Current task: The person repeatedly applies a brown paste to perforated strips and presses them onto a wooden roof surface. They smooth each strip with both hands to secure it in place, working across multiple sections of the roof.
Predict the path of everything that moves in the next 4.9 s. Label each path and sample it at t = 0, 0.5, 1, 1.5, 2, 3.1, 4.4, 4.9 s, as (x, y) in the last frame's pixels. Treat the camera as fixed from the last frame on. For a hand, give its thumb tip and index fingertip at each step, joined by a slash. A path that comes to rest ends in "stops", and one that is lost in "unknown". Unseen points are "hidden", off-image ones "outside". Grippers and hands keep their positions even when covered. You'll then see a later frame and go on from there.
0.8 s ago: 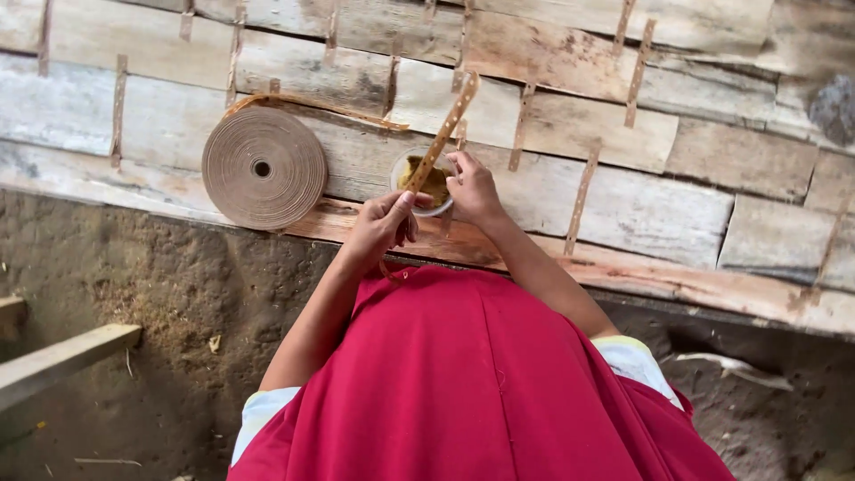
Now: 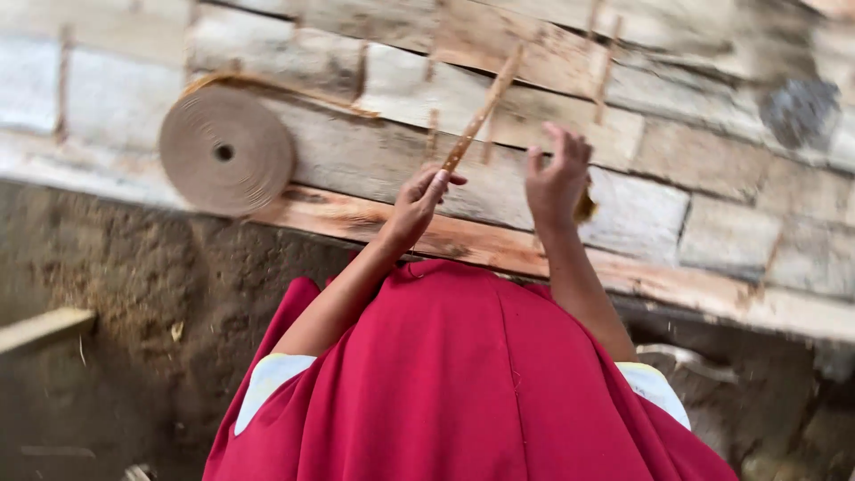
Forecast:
large roll of brown perforated tape: (224, 152) (194, 156) (242, 146) (453, 159) (472, 167) stops
short brown perforated tape strip: (468, 138) (153, 154) (182, 125) (429, 111) (607, 171) (602, 169) (683, 224) (695, 171)
left hand: (442, 174)/(461, 180) (158, 188)/(169, 173) (179, 163)/(198, 152) (406, 134)/(419, 136) (598, 176)/(589, 191) (579, 205)/(570, 221) (664, 200)/(651, 230) (687, 185)/(684, 178)
right hand: (532, 148)/(543, 130) (280, 132)/(279, 106) (295, 126)/(314, 102) (485, 165)/(514, 157) (603, 178)/(611, 157) (601, 217)/(595, 187) (555, 237)/(557, 191) (740, 148)/(717, 132)

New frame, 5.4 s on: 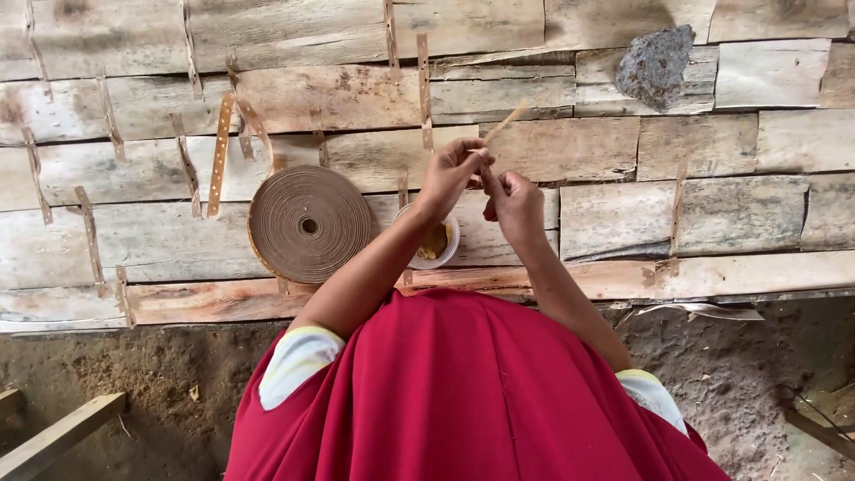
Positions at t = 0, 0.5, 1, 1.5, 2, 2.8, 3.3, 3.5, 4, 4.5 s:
short brown perforated tape strip: (486, 144) (477, 172) (424, 225) (397, 198) (471, 157) (481, 152) (475, 144) (477, 144) (484, 142) (485, 142)
left hand: (490, 153)/(486, 140) (469, 136)/(469, 132) (409, 206)/(404, 203) (376, 180)/(372, 180) (466, 131)/(460, 134) (454, 145)/(462, 120) (459, 160)/(466, 122) (456, 158)/(467, 121) (459, 158)/(468, 120) (450, 152)/(467, 116)
right hand: (489, 173)/(489, 193) (475, 199)/(482, 195) (426, 224)/(427, 187) (426, 229)/(428, 182) (479, 182)/(477, 182) (486, 176)/(499, 161) (491, 177)/(494, 145) (494, 178)/(495, 144) (497, 179)/(498, 143) (492, 181)/(494, 121)

